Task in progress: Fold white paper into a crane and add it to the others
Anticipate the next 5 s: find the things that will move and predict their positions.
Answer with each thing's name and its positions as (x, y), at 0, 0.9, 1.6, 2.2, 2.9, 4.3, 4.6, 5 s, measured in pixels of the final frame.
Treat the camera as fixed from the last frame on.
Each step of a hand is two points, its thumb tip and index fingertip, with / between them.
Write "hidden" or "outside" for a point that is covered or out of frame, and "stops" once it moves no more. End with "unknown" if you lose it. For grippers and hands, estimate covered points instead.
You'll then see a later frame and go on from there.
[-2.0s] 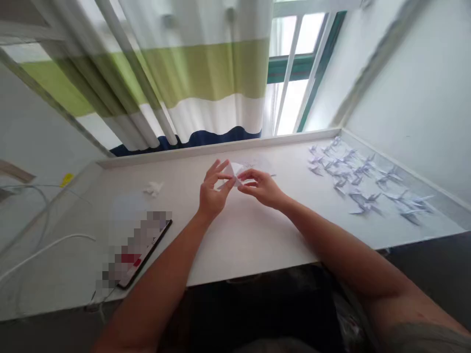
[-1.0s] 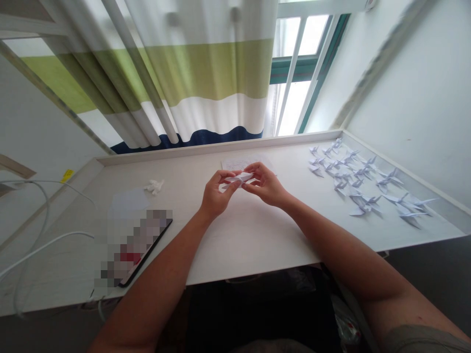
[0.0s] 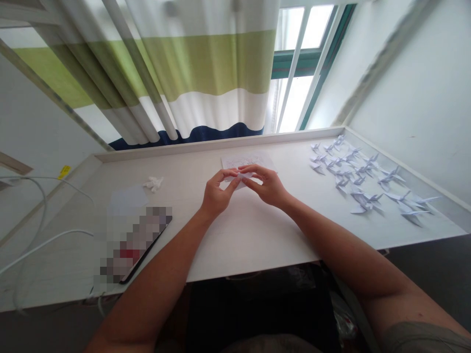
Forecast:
left hand: (242, 178)/(238, 177) (242, 178)/(240, 179) (242, 178)/(235, 174) (243, 177)/(242, 180) (245, 181)/(241, 171) (241, 179)/(233, 167) (242, 179)/(239, 174) (241, 178)/(237, 174)
right hand: (241, 180)/(240, 176) (240, 182)/(239, 181) (238, 182)/(244, 180) (242, 177)/(246, 175) (243, 178)/(243, 170) (248, 172)/(252, 166) (244, 176)/(245, 175) (242, 179)/(241, 174)

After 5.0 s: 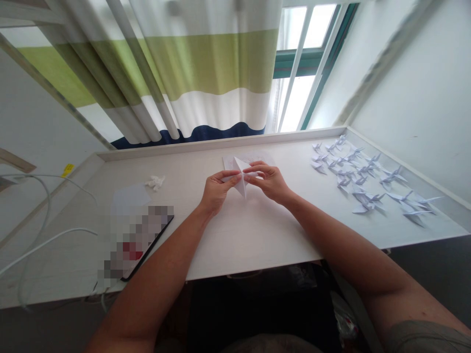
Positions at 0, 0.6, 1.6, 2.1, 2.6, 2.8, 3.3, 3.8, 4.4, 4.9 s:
left hand: (243, 177)/(239, 173) (245, 177)/(241, 174) (240, 176)/(227, 163) (237, 172)/(234, 164) (245, 178)/(240, 171) (244, 177)/(239, 172) (243, 177)/(239, 172) (244, 175)/(239, 171) stops
right hand: (244, 178)/(242, 174) (245, 175)/(244, 178) (248, 168)/(253, 158) (249, 170)/(245, 157) (246, 176)/(244, 171) (244, 176)/(243, 173) (247, 175)/(244, 171) stops

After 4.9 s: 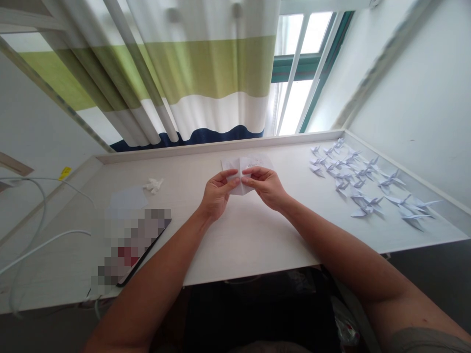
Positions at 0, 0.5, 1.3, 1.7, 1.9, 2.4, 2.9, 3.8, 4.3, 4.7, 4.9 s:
white origami paper: (241, 176) (241, 176) (243, 179) (243, 181) (244, 179) (242, 180) (243, 181) (239, 185) (240, 186) stops
left hand: (242, 180)/(236, 171) (244, 180)/(238, 174) (243, 180)/(238, 176) (242, 180)/(240, 176) (243, 180)/(239, 177) (239, 178)/(239, 179) (241, 179)/(240, 180) (240, 178)/(237, 180) (242, 178)/(235, 172) (248, 183)/(245, 184) (250, 184)/(246, 184)
right hand: (242, 179)/(244, 173) (244, 177)/(245, 174) (243, 178)/(242, 175) (241, 180)/(240, 175) (241, 179)/(241, 177) (240, 179)/(239, 178) (241, 179)/(240, 182) (238, 182)/(238, 178) (240, 179)/(242, 177) (241, 178)/(242, 181) (242, 176)/(245, 183)

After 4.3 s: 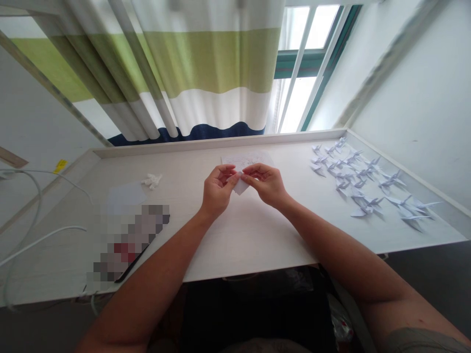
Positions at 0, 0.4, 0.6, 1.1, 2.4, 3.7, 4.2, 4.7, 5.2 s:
white origami paper: (240, 183) (244, 185) (243, 184) (243, 186) (243, 183) (238, 180) (236, 179) (239, 189) (245, 195)
left hand: (242, 175)/(235, 169) (248, 180)/(245, 181) (250, 182)/(246, 182) (255, 188)/(253, 195) (250, 182)/(249, 195) (244, 176)/(246, 177) (244, 177)/(243, 172) (237, 195)/(238, 183) (245, 200)/(243, 202)
right hand: (240, 176)/(242, 174) (241, 175)/(242, 178) (242, 173)/(245, 181) (241, 178)/(245, 184) (240, 175)/(247, 188) (242, 181)/(239, 182) (241, 183)/(239, 182) (245, 197)/(245, 198) (251, 203)/(249, 202)

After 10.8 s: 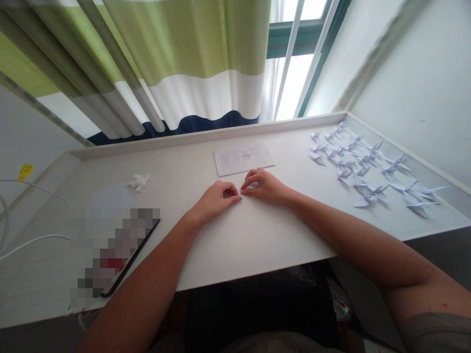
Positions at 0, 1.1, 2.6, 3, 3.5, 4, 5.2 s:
left hand: (242, 198)/(238, 201) (243, 197)/(236, 198) (238, 199)/(233, 191) (239, 199)/(233, 186) (239, 196)/(242, 190) (238, 196)/(239, 196) (232, 186)/(236, 188)
right hand: (241, 192)/(241, 193) (242, 191)/(241, 196) (244, 191)/(237, 185) (247, 192)/(241, 184) (245, 189)/(249, 183) (243, 198)/(241, 200) (241, 194)/(241, 198)

